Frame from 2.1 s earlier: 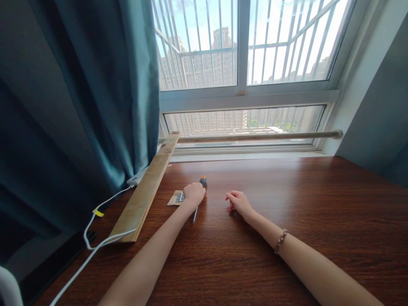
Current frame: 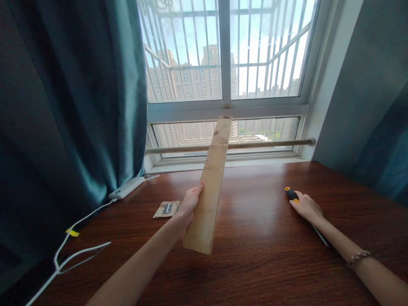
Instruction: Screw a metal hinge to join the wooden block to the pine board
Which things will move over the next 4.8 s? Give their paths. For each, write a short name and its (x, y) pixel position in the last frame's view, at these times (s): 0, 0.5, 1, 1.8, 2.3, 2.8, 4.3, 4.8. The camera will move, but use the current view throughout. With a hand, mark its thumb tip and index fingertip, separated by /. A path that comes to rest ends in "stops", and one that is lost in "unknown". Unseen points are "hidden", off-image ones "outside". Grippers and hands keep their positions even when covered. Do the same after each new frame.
long pine board: (212, 182) (247, 184) (249, 189) stops
small wooden block: (166, 209) (166, 209) (166, 209) (166, 209) (169, 210) (167, 210) (173, 214) (194, 217)
metal hinge: (167, 208) (167, 208) (167, 208) (167, 208) (168, 209) (169, 209) (174, 213) (195, 216)
left hand: (205, 183)/(209, 191) (242, 184)/(245, 193) (244, 187)/(246, 196) (236, 192)/(238, 198) (163, 203)/(164, 199) (169, 217)/(168, 201) (175, 222)/(172, 204) (197, 225)/(193, 208)
right hand: (292, 199)/(293, 192) (261, 194)/(256, 192) (258, 200)/(252, 197) (264, 204)/(258, 197) (221, 225)/(216, 225) (182, 205)/(187, 203) unknown

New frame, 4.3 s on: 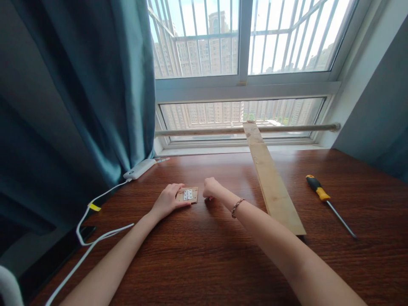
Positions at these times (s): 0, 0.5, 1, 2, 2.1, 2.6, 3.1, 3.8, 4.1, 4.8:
small wooden block: (187, 196) (209, 199) (228, 191) (229, 191) (227, 190) (227, 191) (227, 190) (240, 156) (247, 147) (239, 154)
metal hinge: (188, 195) (210, 198) (229, 190) (228, 190) (227, 191) (228, 190) (246, 175) (252, 157) (258, 148) (261, 153)
bunch of metal screws: hidden hidden hidden (240, 206) (240, 207) (242, 210) (243, 214) stops
left hand: (189, 203)/(185, 186) (212, 207)/(207, 191) (231, 200)/(224, 186) (229, 197)/(227, 188) (228, 198)/(226, 188) (230, 199)/(226, 188) (230, 205)/(225, 180) (242, 171)/(234, 149) (250, 153)/(241, 146) (245, 159)/(244, 157)

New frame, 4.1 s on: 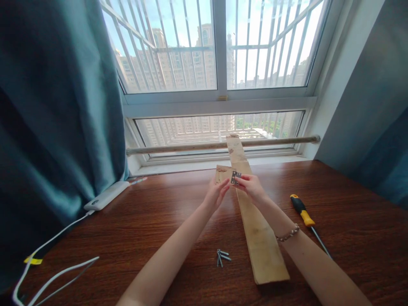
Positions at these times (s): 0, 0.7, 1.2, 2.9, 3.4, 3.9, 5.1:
small wooden block: (224, 175) (218, 182) (224, 183) stops
bunch of metal screws: (222, 257) (222, 257) (222, 257) (222, 257) (223, 252) (223, 247) (268, 200)
left hand: (229, 180)/(222, 169) (227, 184)/(226, 180) (234, 186)/(231, 183) stops
right hand: (234, 179)/(233, 178) (242, 177)/(245, 174) (238, 180)/(241, 177) (225, 222)/(227, 225) (217, 267)/(216, 243) (230, 249)/(229, 246) (270, 204)/(272, 200)

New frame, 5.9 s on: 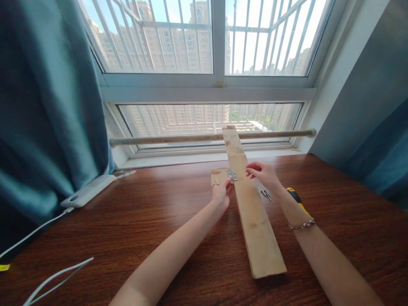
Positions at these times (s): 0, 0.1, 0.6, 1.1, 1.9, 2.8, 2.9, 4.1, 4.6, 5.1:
black and yellow screwdriver: (303, 210) (303, 210) (303, 210) (303, 210) (303, 210) (297, 165) (288, 157) (254, 158) (252, 155) (254, 159)
metal screw: (246, 170) (240, 170) (235, 172) stops
right hand: (246, 169)/(246, 168) (240, 169)/(240, 169) (238, 169)/(236, 170) (237, 170)/(235, 172) (235, 169)/(235, 166) (299, 152)/(296, 156) (294, 147)/(293, 150) (254, 156)/(264, 151) (254, 157)/(261, 148) (253, 156)/(259, 160)

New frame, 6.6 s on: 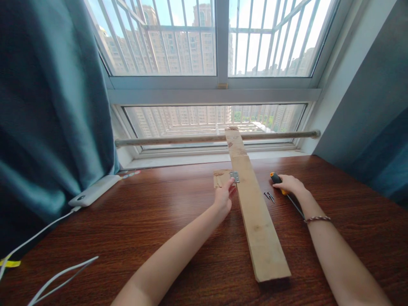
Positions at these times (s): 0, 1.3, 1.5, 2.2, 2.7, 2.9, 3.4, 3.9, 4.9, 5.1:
metal screw: hidden (266, 190) (267, 184) (234, 172) stops
right hand: (274, 186)/(277, 181) (270, 193)/(269, 191) (270, 185)/(268, 184) (236, 170)/(233, 171) (234, 172)/(231, 174) (234, 174)/(229, 174) (233, 172)/(234, 176) (233, 171)/(232, 173) (236, 170)/(239, 173) (258, 169)/(261, 168)

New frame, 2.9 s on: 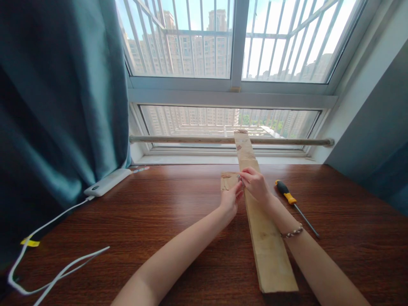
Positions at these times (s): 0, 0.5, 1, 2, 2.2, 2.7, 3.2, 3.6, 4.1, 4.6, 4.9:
black and yellow screwdriver: (292, 201) (292, 201) (292, 201) (292, 201) (292, 201) (292, 201) (301, 170) (279, 158) (273, 159) stops
right hand: (242, 177)/(237, 177) (241, 176)/(242, 179) (241, 175)/(240, 176) (244, 173)/(247, 177) (266, 174)/(270, 174) (286, 196)/(289, 194) (303, 162)/(304, 162) (285, 155)/(286, 153) (277, 157)/(280, 155) (278, 157)/(279, 155) (274, 158)/(276, 154)

